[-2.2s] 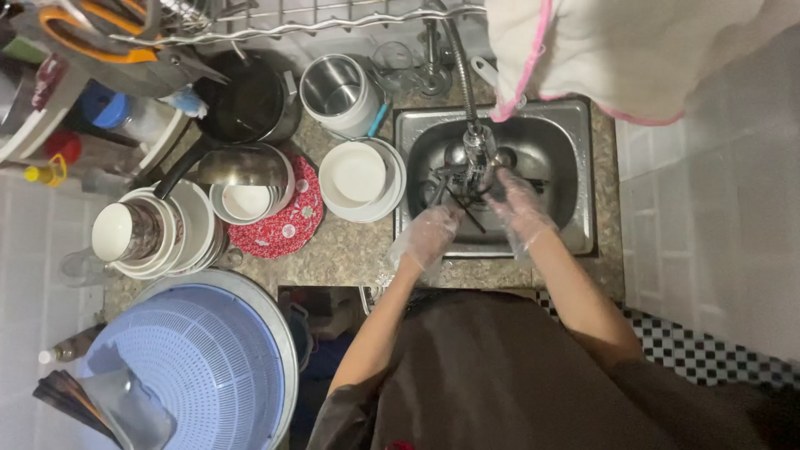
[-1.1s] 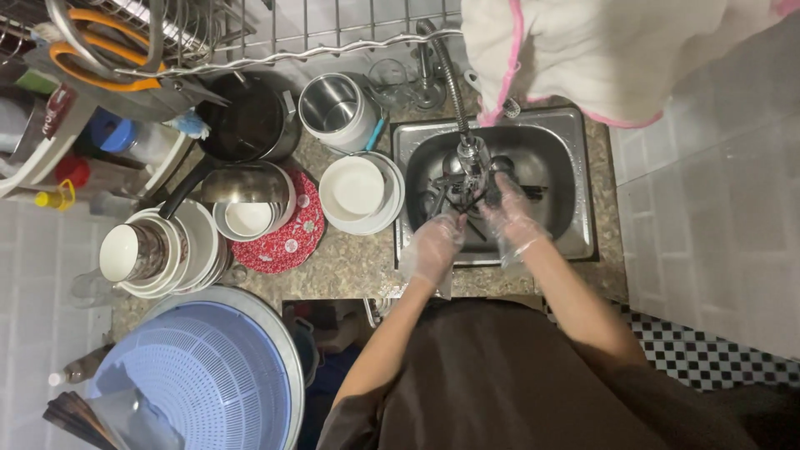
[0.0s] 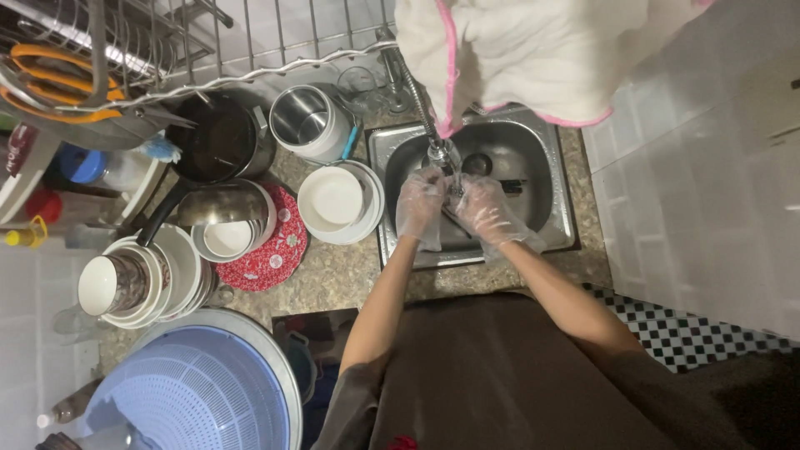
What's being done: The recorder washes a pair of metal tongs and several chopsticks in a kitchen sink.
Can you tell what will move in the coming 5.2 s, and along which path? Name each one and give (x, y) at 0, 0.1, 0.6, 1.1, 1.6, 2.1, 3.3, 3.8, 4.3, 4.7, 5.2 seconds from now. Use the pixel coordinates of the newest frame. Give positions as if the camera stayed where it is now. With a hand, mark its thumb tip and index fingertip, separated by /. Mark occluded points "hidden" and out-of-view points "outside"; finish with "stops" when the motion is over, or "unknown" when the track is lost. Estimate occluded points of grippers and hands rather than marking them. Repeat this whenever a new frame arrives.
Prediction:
steel wool scourer: (459, 200) (458, 200) (471, 206) (477, 215) (397, 212) (396, 213) (381, 235) (381, 254) (362, 295) (428, 218) (459, 179)
black chopstick: (446, 198) (446, 194) (444, 190) (351, 228) outside outside hidden hidden hidden hidden hidden
black chopstick: hidden hidden hidden hidden hidden hidden hidden hidden hidden (469, 188) (446, 181)
left hand: (444, 178)/(439, 174) (440, 173)/(436, 174) (422, 164)/(428, 162) (338, 230)/(335, 224) outside outside (388, 237)/(376, 214) (369, 236)/(369, 228) (351, 280)/(345, 272) (449, 224)/(429, 207) (449, 186)/(446, 184)
right hand: (458, 195)/(461, 187) (452, 202)/(463, 193) (460, 218)/(478, 204) (467, 230)/(484, 211) (396, 225)/(400, 199) (394, 229)/(410, 208) (386, 242)/(389, 216) (467, 224)/(470, 216) (455, 215)/(456, 212) (460, 191)/(467, 186) (441, 186)/(448, 164)

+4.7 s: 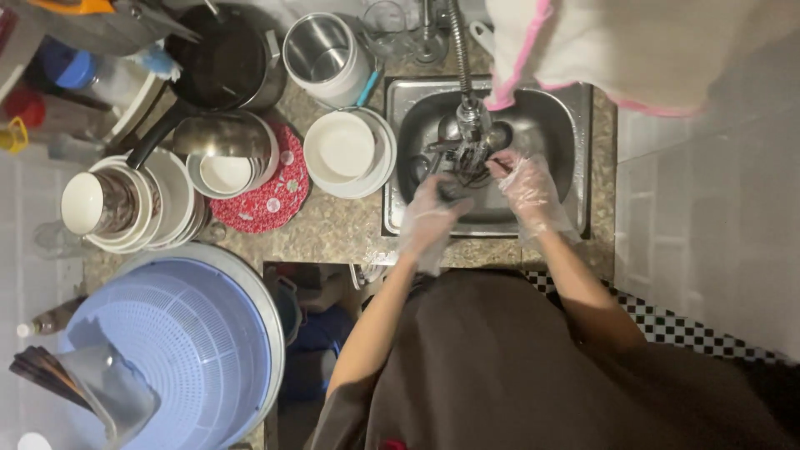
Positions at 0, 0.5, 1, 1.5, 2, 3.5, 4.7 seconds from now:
steel wool scourer: (450, 191) (495, 154) (502, 153) (539, 173) (497, 158) (485, 164) (475, 161)
black chopstick: (498, 164) (477, 153) (506, 152) (493, 156) (514, 144) (453, 176) (456, 175)
left hand: (472, 202)/(453, 179) (476, 159)/(473, 155) (471, 141)/(490, 152) (436, 143)/(455, 130) (467, 162)/(472, 151) (423, 199)/(436, 210) (440, 200)/(442, 208)
right hand: (487, 165)/(495, 161) (472, 159)/(485, 135) (483, 178)/(494, 153) (562, 165)/(547, 165) (490, 154)/(483, 151) (490, 145)/(477, 139) (483, 139)/(480, 139)

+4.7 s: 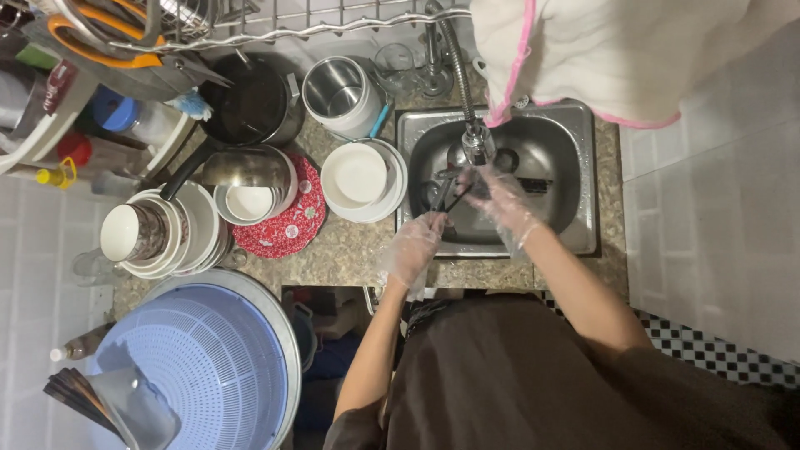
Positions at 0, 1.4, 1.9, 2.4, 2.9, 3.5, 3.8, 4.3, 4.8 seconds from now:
steel wool scourer: (479, 183) (491, 199) (517, 197) (537, 185) (493, 171) (489, 175) (493, 170) (499, 164) (510, 162)
black chopstick: (460, 196) (476, 190) (474, 189) (489, 187) (476, 181) (472, 181) (471, 179) (474, 174) (460, 173)
left hand: (446, 220)/(448, 228) (475, 177)/(472, 189) (452, 177)/(463, 175) (456, 178)/(458, 184) (471, 195)/(473, 196) (462, 178)/(470, 176) (463, 193)/(472, 171) (462, 182)/(458, 185) (441, 178)/(452, 174)
right hand: (485, 161)/(482, 162) (489, 209)/(504, 207) (520, 212)/(515, 187) (518, 200)/(550, 171) (473, 180)/(475, 159) (481, 184)/(474, 166) (506, 180)/(481, 166) (512, 165)/(481, 169) (510, 154)/(498, 153)

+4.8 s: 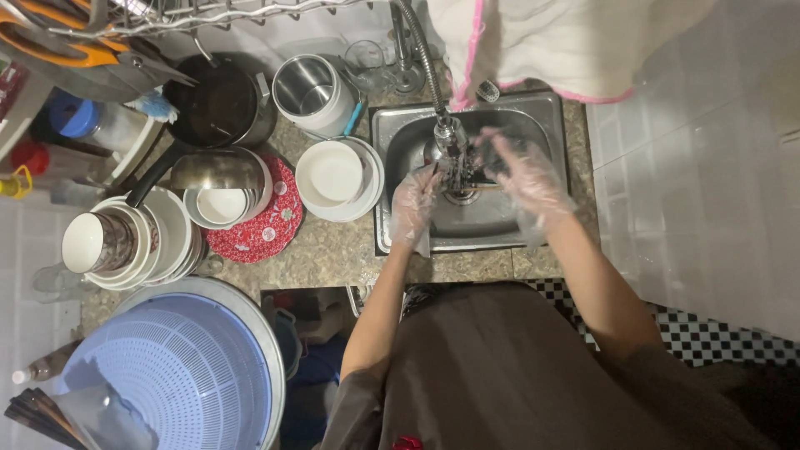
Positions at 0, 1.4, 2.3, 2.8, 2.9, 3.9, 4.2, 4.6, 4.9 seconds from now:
steel wool scourer: (490, 153) (168, 381) (231, 356) (268, 328) (264, 335) (461, 253) (429, 250) (356, 305) (364, 317)
black chopstick: (440, 167) (157, 357) outside hidden hidden hidden hidden hidden hidden
left hand: (422, 173)/(432, 168) (209, 410)/(203, 397) outside outside (110, 419)/(99, 390) (450, 278)/(441, 236) (428, 246)/(442, 248) (344, 294)/(357, 288) (347, 308)/(363, 301)
right hand: (489, 144)/(478, 144) (156, 409)/(151, 403) (218, 373)/(220, 362) (252, 343)/(260, 334) (255, 345)/(260, 334) (471, 239)/(466, 234) (464, 232)/(468, 236) (470, 225)/(473, 224) (480, 218)/(485, 210)

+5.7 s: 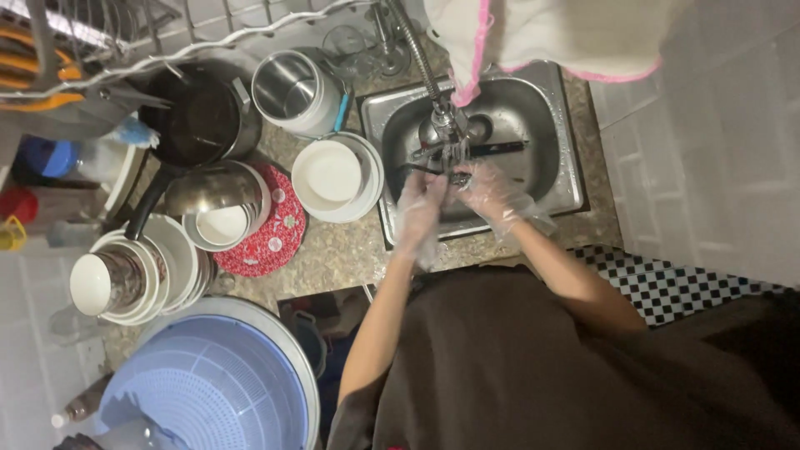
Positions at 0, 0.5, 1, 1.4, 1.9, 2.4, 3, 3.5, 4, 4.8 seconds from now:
steel wool scourer: (460, 180) (470, 175) (465, 153) (454, 161) (446, 161) (462, 152) (455, 159) (468, 156) (462, 152) (470, 167)
black chopstick: (435, 171) (453, 167) (441, 163) (445, 151) (463, 129) (440, 170) (439, 178) (448, 171) (449, 168) (434, 130)
left hand: (445, 177)/(441, 165) (458, 152)/(450, 153) (426, 180)/(429, 177) (436, 165)/(444, 167) (432, 173)/(437, 180) (415, 183)/(426, 181) (425, 196)/(437, 210) (431, 190)/(446, 198) (436, 180)/(458, 173) (436, 120)/(435, 132)
right hand: (445, 189)/(456, 176) (453, 183)/(467, 170) (476, 136)/(470, 120) (456, 155)/(453, 151) (444, 154)/(438, 157) (459, 142)/(454, 144) (459, 147)/(460, 151) (467, 141)/(461, 142) (459, 141)/(448, 144) (476, 177)/(491, 166)

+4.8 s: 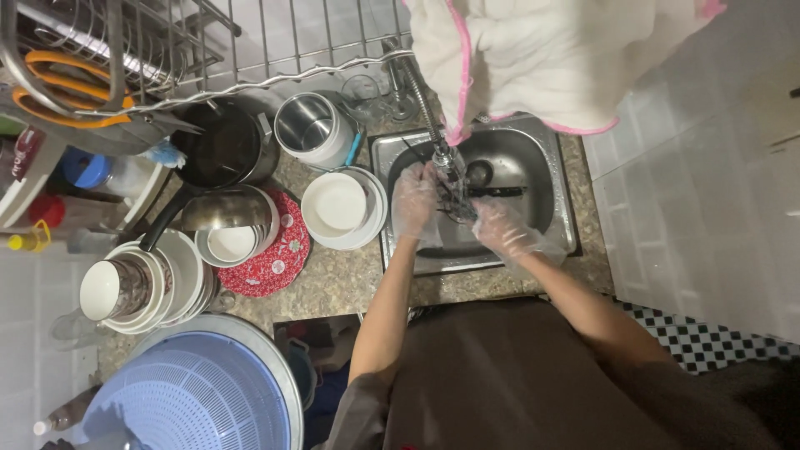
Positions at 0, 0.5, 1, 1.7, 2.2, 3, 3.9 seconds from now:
steel wool scourer: (466, 210) (470, 206) (474, 190) (531, 158) (456, 207) (478, 178) (481, 169)
black chopstick: (432, 174) (437, 183) (461, 206) (410, 193) (440, 206) (434, 208) (431, 206)
left hand: (433, 166)/(432, 176) (434, 177)/(435, 189) (457, 219)/(453, 217) (380, 244)/(388, 229) (424, 230)/(427, 216) (381, 227)/(405, 226) (379, 241)/(397, 237)
right hand: (471, 220)/(486, 211) (477, 222)/(487, 207) (455, 202)/(464, 198) (529, 152)/(520, 151) (454, 196)/(447, 194) (474, 168)/(475, 164) (471, 168)/(475, 172)

